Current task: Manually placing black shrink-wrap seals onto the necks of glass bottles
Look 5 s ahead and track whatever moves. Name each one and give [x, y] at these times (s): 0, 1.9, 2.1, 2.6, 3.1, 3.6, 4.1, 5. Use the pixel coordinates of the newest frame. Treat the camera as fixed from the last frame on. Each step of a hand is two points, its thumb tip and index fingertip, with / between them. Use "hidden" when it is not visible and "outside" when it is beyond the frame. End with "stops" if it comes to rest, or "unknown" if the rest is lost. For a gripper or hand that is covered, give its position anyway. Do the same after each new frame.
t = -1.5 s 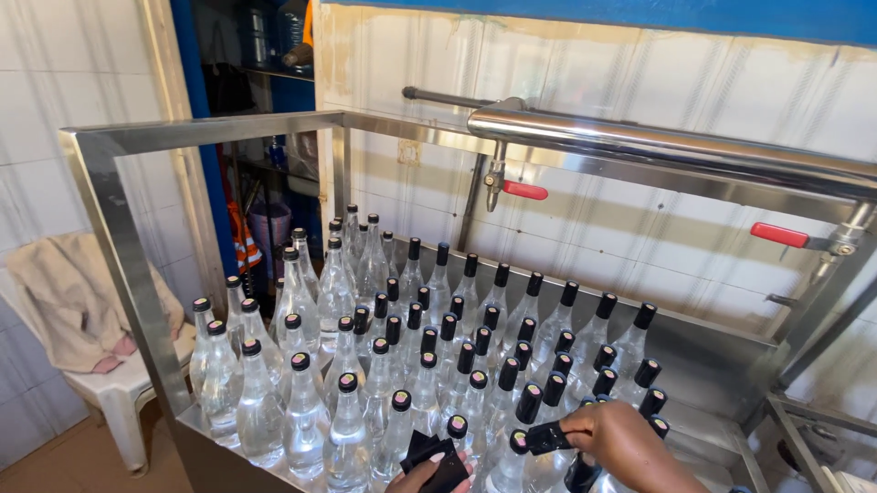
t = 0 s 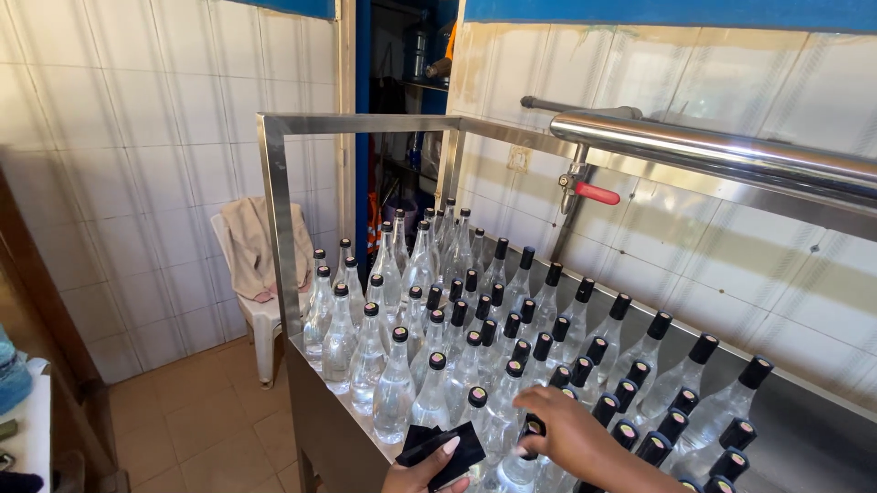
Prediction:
stack of black shrink seals: [444, 453] [440, 407] [447, 391] [441, 378] [428, 381] stops
black shrink seal: hidden [463, 406] [461, 368] [535, 369] [511, 358] [520, 364] [516, 384] [511, 381]
left hand: [452, 436]/[453, 452] [449, 419]/[462, 410] [452, 390]/[457, 394] [445, 376]/[447, 384] [432, 377]/[433, 380] stops
right hand: [518, 450]/[511, 402] [471, 440]/[484, 418] [484, 442]/[479, 387] [578, 385]/[584, 389] [517, 356]/[521, 338] [515, 389]/[521, 362] [522, 407]/[519, 378] [559, 487]/[555, 453]

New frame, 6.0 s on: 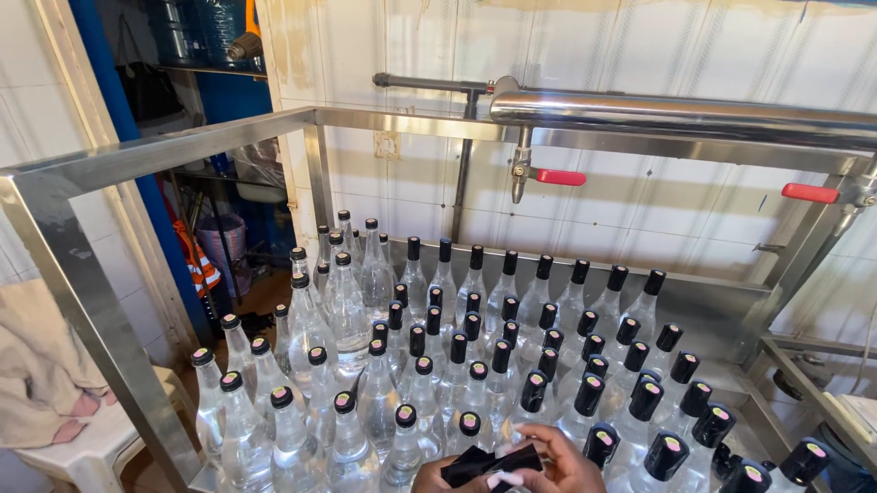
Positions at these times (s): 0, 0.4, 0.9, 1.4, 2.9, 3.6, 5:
stack of black shrink seals: [470, 467] [468, 468] [489, 464] [487, 455] [455, 444] [429, 443] [423, 431]
black shrink seal: [517, 460] [513, 462] [531, 462] [560, 418] [527, 445] hidden hidden
left hand: [500, 477]/[495, 473] [485, 477]/[489, 471] [504, 467]/[507, 455] [499, 457]/[487, 453] [462, 443]/[455, 434] [451, 443]/[453, 442] [439, 433]/[444, 427]
right hand: [516, 465]/[517, 441] [524, 462]/[536, 441] [551, 450]/[542, 448] [584, 420]/[569, 407] [533, 470]/[497, 408] [473, 450]/[482, 418] [482, 439]/[486, 428]

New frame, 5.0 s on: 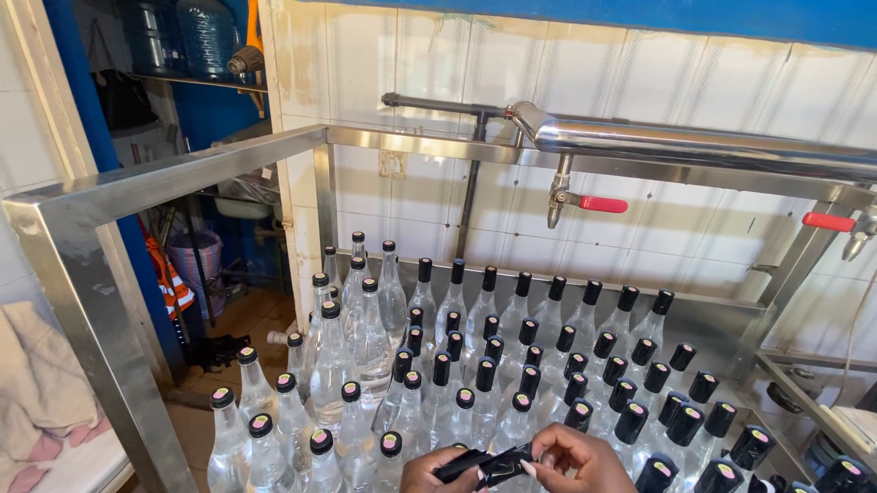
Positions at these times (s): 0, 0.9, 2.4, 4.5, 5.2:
stack of black shrink seals: [463, 467] [432, 447] [404, 459] [554, 426] [478, 468]
black shrink seal: [508, 463] [533, 393] [538, 395] [533, 413] [533, 413]
left hand: [481, 468]/[484, 461] [438, 446]/[435, 449] [410, 461]/[407, 460] [564, 426]/[555, 427] [510, 483]/[505, 480]
right hand: [527, 473]/[530, 461] [550, 387]/[538, 387] [537, 407]/[527, 405] [832, 470]/[832, 449] [530, 467]/[530, 474]

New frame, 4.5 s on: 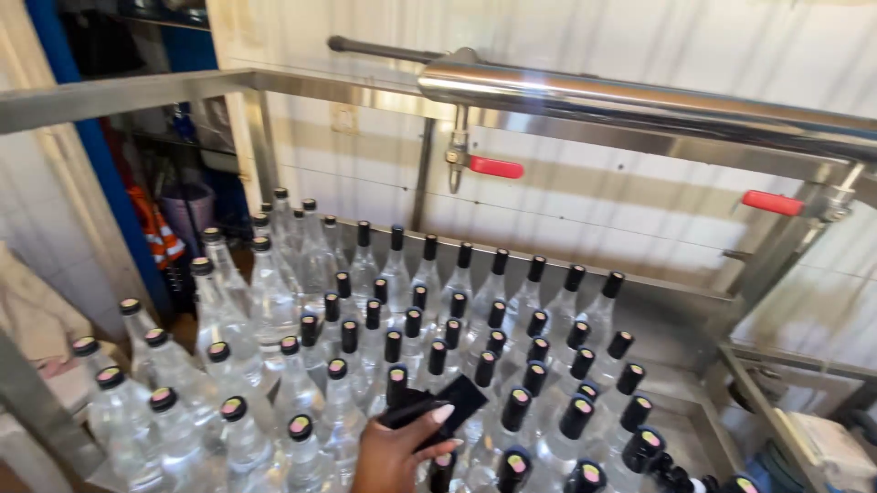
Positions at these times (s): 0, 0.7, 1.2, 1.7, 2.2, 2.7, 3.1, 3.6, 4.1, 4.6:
stack of black shrink seals: [436, 408] [327, 448] [273, 461] [288, 457] [294, 412] [284, 417] [275, 422] [275, 426] [293, 435] [299, 440]
black shrink seal: hidden [195, 474] [80, 456] [114, 449] [346, 425] [339, 443] [187, 437] [295, 447] [285, 456] [231, 459]
left hand: [444, 409]/[440, 409] [352, 468]/[355, 462] [286, 467]/[307, 453] [307, 462]/[318, 446] [309, 411]/[331, 416] [286, 413]/[312, 404] [278, 418]/[307, 406] [276, 422]/[299, 413] [295, 431]/[310, 424] [307, 449]/[323, 428]
right hand: [765, 474]/[771, 452] [383, 451]/[388, 457] [323, 473]/[350, 462] outside/[356, 460] [483, 474]/[477, 440] [470, 455]/[469, 436] [386, 422]/[398, 393] [412, 477]/[412, 407] [401, 479]/[403, 434] [338, 443]/[332, 449]

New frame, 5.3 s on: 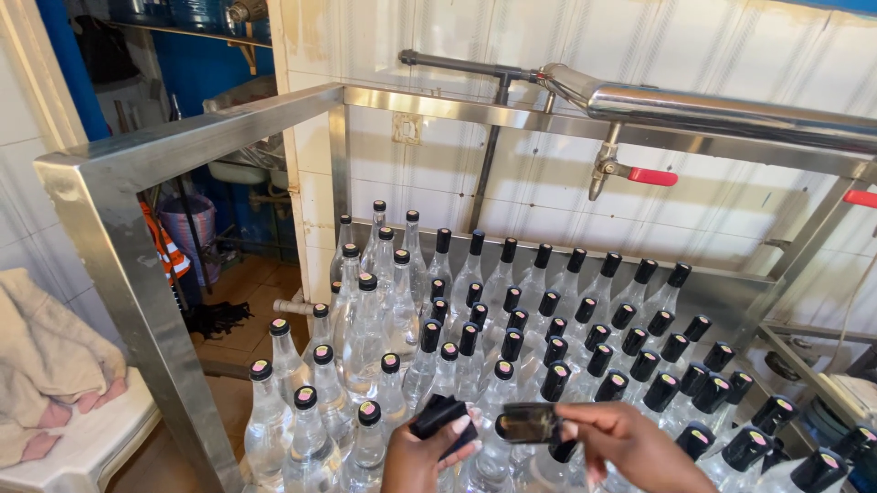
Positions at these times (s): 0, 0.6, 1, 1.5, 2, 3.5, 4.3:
stack of black shrink seals: [444, 422] [427, 423] [424, 424] [424, 426] [430, 440] [417, 407] [410, 411]
black shrink seal: [528, 423] [509, 418] [506, 429] [503, 433] hidden [507, 427] [507, 427]
black shrink seal: hidden hidden hidden hidden [462, 432] [526, 362] [501, 367]
left hand: [463, 419]/[465, 413] [433, 412]/[445, 405] [432, 415]/[439, 404] [434, 422]/[434, 411] [456, 432]/[456, 425] [413, 406]/[409, 396] [409, 404]/[402, 401]
right hand: [575, 435]/[548, 412] [516, 411]/[511, 394] [511, 443]/[504, 435] [498, 464]/[482, 384] [464, 441]/[475, 431] [547, 361]/[532, 353] [495, 382]/[495, 362]

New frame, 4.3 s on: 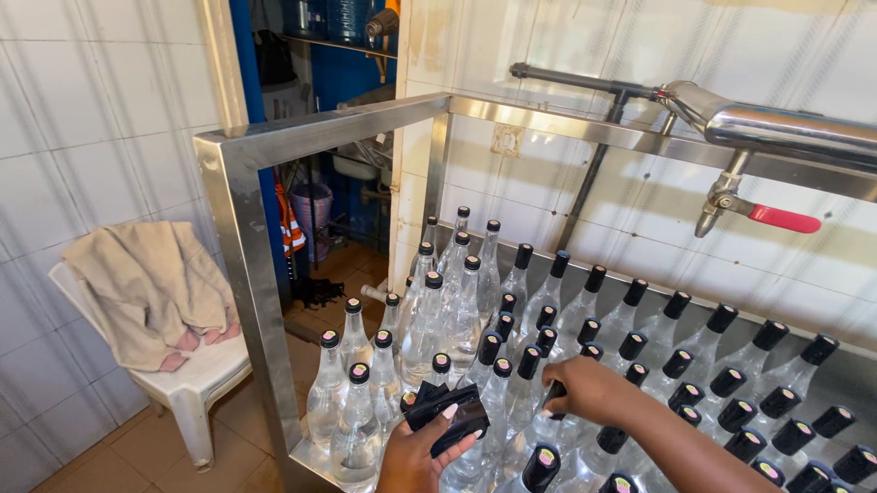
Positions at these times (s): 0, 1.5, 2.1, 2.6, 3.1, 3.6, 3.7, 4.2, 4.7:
stack of black shrink seals: [448, 415] [427, 398] [426, 412] [404, 380] [395, 379] [396, 380] [398, 381] [403, 389] [407, 392]
black shrink seal: [555, 398] [538, 410] stops
black shrink seal: hidden [455, 393] [450, 416] [535, 379] [514, 364] [509, 380] [507, 383] [505, 386] [498, 368]
left hand: [447, 407]/[443, 403] [440, 402]/[446, 395] [440, 418]/[449, 408] [407, 369]/[423, 373] [399, 368]/[413, 367] [400, 370]/[414, 367] [402, 369]/[415, 368] [412, 379]/[414, 378] [418, 388]/[425, 388]
right hand: [545, 413]/[550, 392] [462, 392]/[464, 404] [446, 426]/[447, 416] [556, 385]/[553, 371] [516, 349]/[515, 339] [507, 400]/[498, 376] [501, 401]/[497, 379] [490, 385]/[493, 343] [442, 381]/[437, 378]

